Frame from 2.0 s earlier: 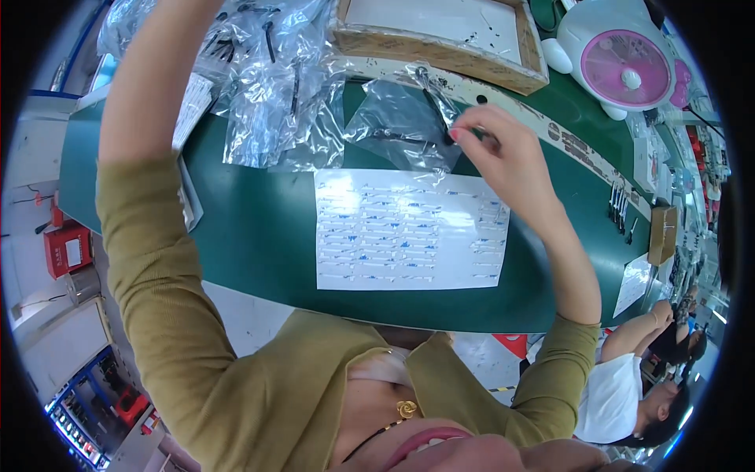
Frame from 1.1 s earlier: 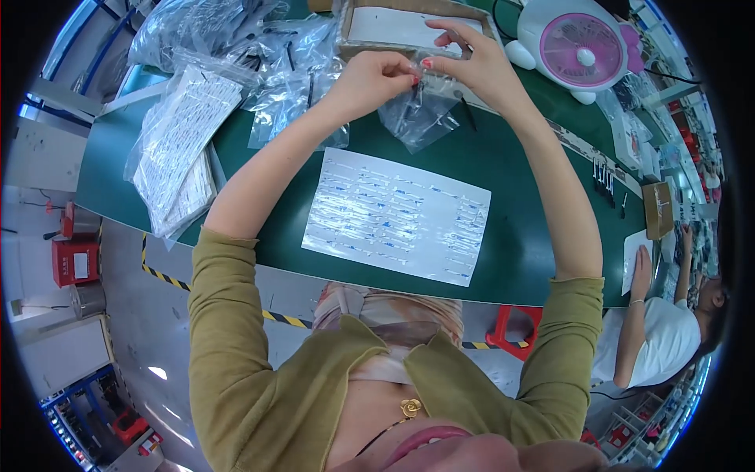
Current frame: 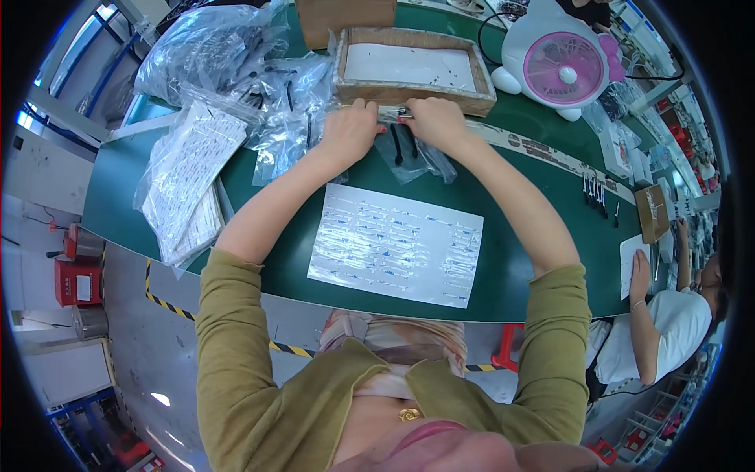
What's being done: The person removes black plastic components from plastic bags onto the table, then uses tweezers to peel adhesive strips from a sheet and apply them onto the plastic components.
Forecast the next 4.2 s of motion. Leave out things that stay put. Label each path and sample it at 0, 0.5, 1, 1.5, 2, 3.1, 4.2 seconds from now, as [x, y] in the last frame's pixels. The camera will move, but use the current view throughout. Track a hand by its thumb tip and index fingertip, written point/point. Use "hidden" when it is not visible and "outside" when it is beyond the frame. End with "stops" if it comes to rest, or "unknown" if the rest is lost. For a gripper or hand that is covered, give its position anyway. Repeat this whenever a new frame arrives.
small clear plastic bag: [441, 160] [461, 150] [490, 137] [499, 138] [477, 149] [465, 115] [381, 117]
small clear plastic bag: [406, 151] [397, 112] [414, 80] [415, 85] [410, 124] [435, 88] [368, 125]
small clear plastic bag: hidden hidden hidden hidden hidden [314, 157] [311, 70]
black plastic stem with round end: [396, 144] [377, 162] stops
black plastic stem with round end: [412, 142] [384, 152] stops
black plastic stem with round end: hidden [419, 104] [445, 88] [452, 98] [424, 120] hidden hidden
left hand: [380, 125]/[370, 118] [393, 96]/[390, 93] [375, 100]/[371, 94] [359, 97]/[362, 77] [424, 104]/[429, 100] [372, 130]/[379, 108] [271, 81]/[282, 75]
right hand: [409, 119]/[416, 114] [433, 105]/[440, 100] [460, 79]/[463, 80] [473, 79]/[474, 81] [440, 94]/[443, 92] [458, 71]/[473, 82] [346, 66]/[344, 69]

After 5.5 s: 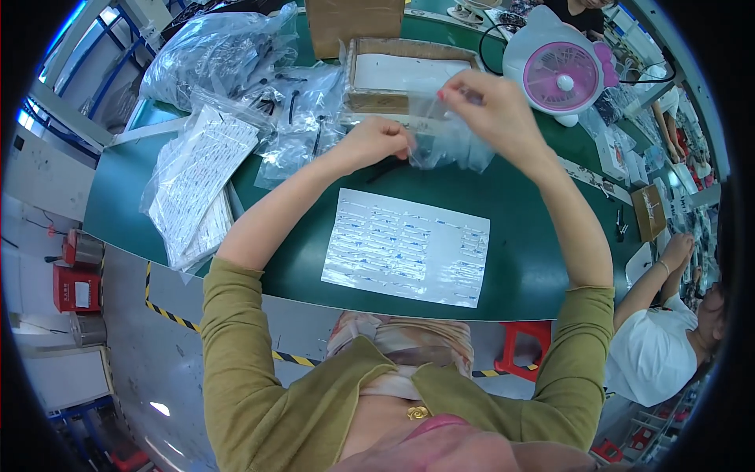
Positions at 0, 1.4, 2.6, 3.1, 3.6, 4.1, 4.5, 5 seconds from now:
small clear plastic bag: [287, 157] [312, 143] [394, 140] [395, 142] [410, 139] [395, 5] hidden hidden
black plastic stem with round end: hidden [316, 134] [381, 127] [382, 132] [384, 176] stops
left hand: [404, 141]/[413, 143] [296, 144]/[291, 139] [384, 102]/[392, 106] [392, 110]/[401, 111] [396, 115]/[406, 116] [328, 116]/[331, 111] [321, 172]/[315, 151] [308, 183]/[299, 148]
right hand: [447, 98]/[450, 95] outside [409, 99]/[408, 97] [404, 97]/[407, 93] [411, 97]/[414, 96] outside outside [340, 118]/[339, 105]

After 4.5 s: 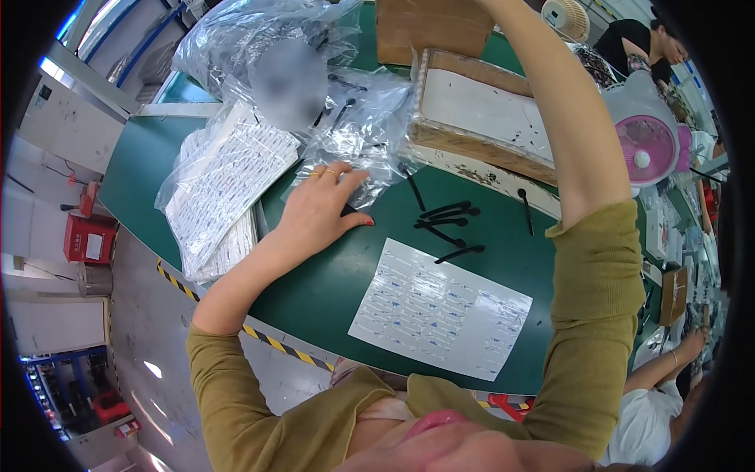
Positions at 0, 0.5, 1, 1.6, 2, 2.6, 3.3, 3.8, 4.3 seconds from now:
small clear plastic bag: [377, 132] [369, 137] [424, 139] hidden hidden hidden hidden hidden hidden
small clear plastic bag: hidden hidden hidden [355, 176] [354, 152] [346, 94] [484, 192] [471, 188] [469, 193]
black plastic stem with round end: hidden hidden hidden hidden hidden [374, 115] [452, 251] stops
black plastic stem with round end: hidden hidden hidden hidden hidden hidden [496, 190] [469, 175] [463, 182]
left hand: [367, 209]/[364, 184] [349, 217]/[344, 174] [420, 140]/[439, 135] [348, 190]/[346, 179] [335, 186]/[334, 180] [313, 114]/[333, 95] [469, 198]/[466, 187] [459, 166]/[459, 144] [462, 168]/[466, 156]
right hand: outside [398, 145]/[399, 130] [461, 166]/[456, 151] outside [414, 20]/[408, 10] [387, 126]/[389, 133] [514, 179]/[515, 172] [502, 168]/[501, 160] [502, 171]/[498, 163]

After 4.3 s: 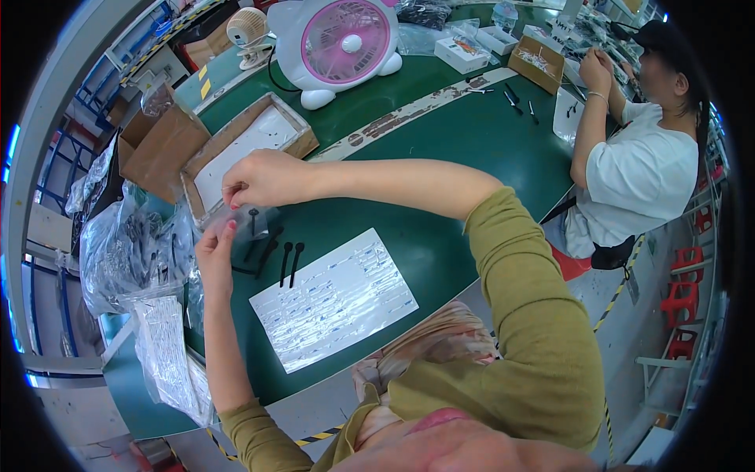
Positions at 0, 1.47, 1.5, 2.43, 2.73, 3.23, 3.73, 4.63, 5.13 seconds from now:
white adhesive strip sheet: [334, 301] [334, 301] [334, 301] [334, 301] [334, 301] [334, 301] [334, 301] [343, 279] [340, 279]
metal tweezers: hidden hidden hidden hidden hidden [348, 179] [346, 189] [341, 209] [402, 160]
small clear plastic bag: [250, 230] [147, 132] [147, 132] hidden hidden hidden hidden hidden hidden
black plastic stem with round end: [252, 224] [246, 239] [246, 239] [246, 239] [246, 239] [246, 239] hidden hidden hidden
left hand: [234, 223]/[234, 212] [268, 259]/[265, 256] [267, 255]/[265, 252] [164, 106]/[159, 106] [153, 106]/[149, 114] [275, 259]/[271, 245] [298, 275]/[295, 269] [340, 299]/[329, 275] [375, 279]/[372, 253]
right hand: [239, 203]/[237, 201] [139, 111]/[146, 100] [141, 106]/[147, 95] [336, 195]/[333, 181] [332, 193]/[328, 181] [329, 190]/[322, 189] [325, 221]/[327, 212] [336, 195]/[335, 198] [391, 160]/[381, 160]

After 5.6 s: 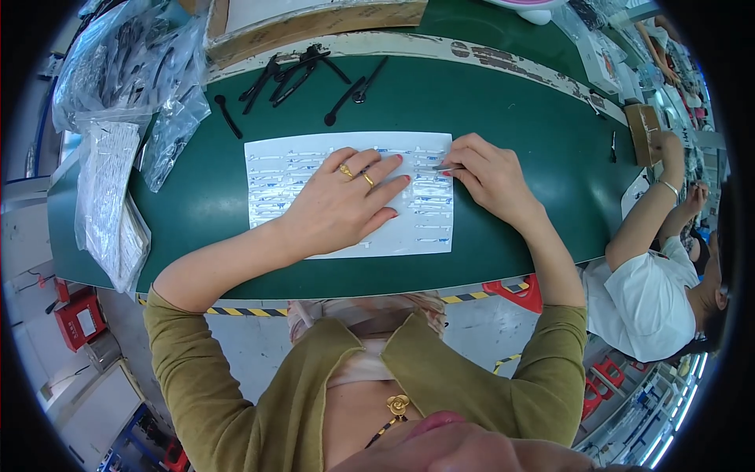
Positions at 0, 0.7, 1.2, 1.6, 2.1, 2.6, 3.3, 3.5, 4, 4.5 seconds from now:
metal tweezers: [454, 168] outside outside [467, 32] [443, 97] [417, 94] [461, 111] [460, 116] [478, 115] [486, 117]
black plastic stem with round end: [370, 80] [370, 80] [370, 80] [370, 80] [370, 80] [370, 80] [370, 80] [370, 80] [370, 80] [386, 64]
white and blue adhesive strip: hidden hidden hidden hidden hidden hidden [418, 152] [419, 156] [449, 161] [466, 157]
right hand: [452, 170]/[454, 163] outside outside outside/[445, 22] [435, 93]/[436, 86] [408, 92]/[412, 88] [454, 104]/[457, 104] [453, 109]/[455, 106] [481, 99]/[474, 95] [489, 98]/[473, 92]

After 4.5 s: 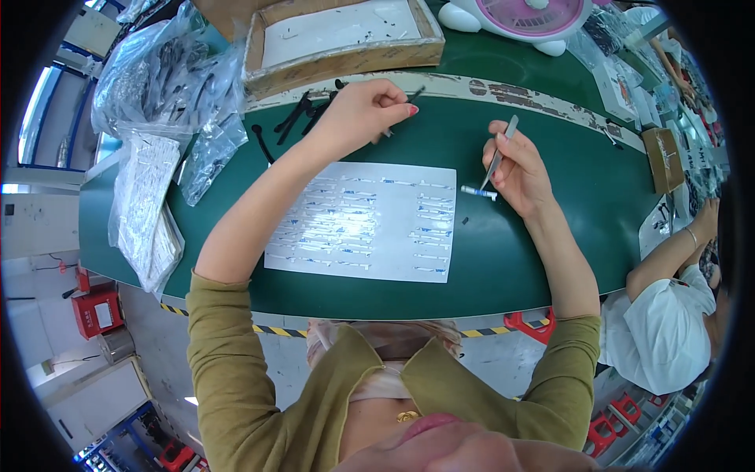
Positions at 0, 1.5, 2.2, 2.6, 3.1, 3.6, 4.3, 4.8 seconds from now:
metal tweezers: [499, 153] [451, 126] [434, 116] [424, 122] [418, 130] [416, 124] [406, 144] [405, 141]
black plastic stem with round end: [407, 104] [384, 179] [380, 173] [384, 172] [383, 172] [369, 169] [345, 172] [343, 182]
white and blue adhesive strip: [479, 192] [395, 169] [390, 168] [379, 176] [379, 179] [374, 169] [364, 194] [365, 190]
left hand: [408, 113]/[398, 114] [378, 186]/[374, 178] [377, 179]/[378, 171] [376, 181]/[382, 172] [376, 182]/[381, 172] [362, 176]/[366, 168] [339, 170]/[342, 163] [331, 170]/[333, 167]
right hand: [502, 135]/[488, 129] [454, 110]/[448, 101] [432, 104]/[430, 91] [420, 111]/[422, 102] [414, 114]/[418, 107] [420, 108]/[417, 103] [410, 128]/[403, 125] [410, 125]/[403, 127]

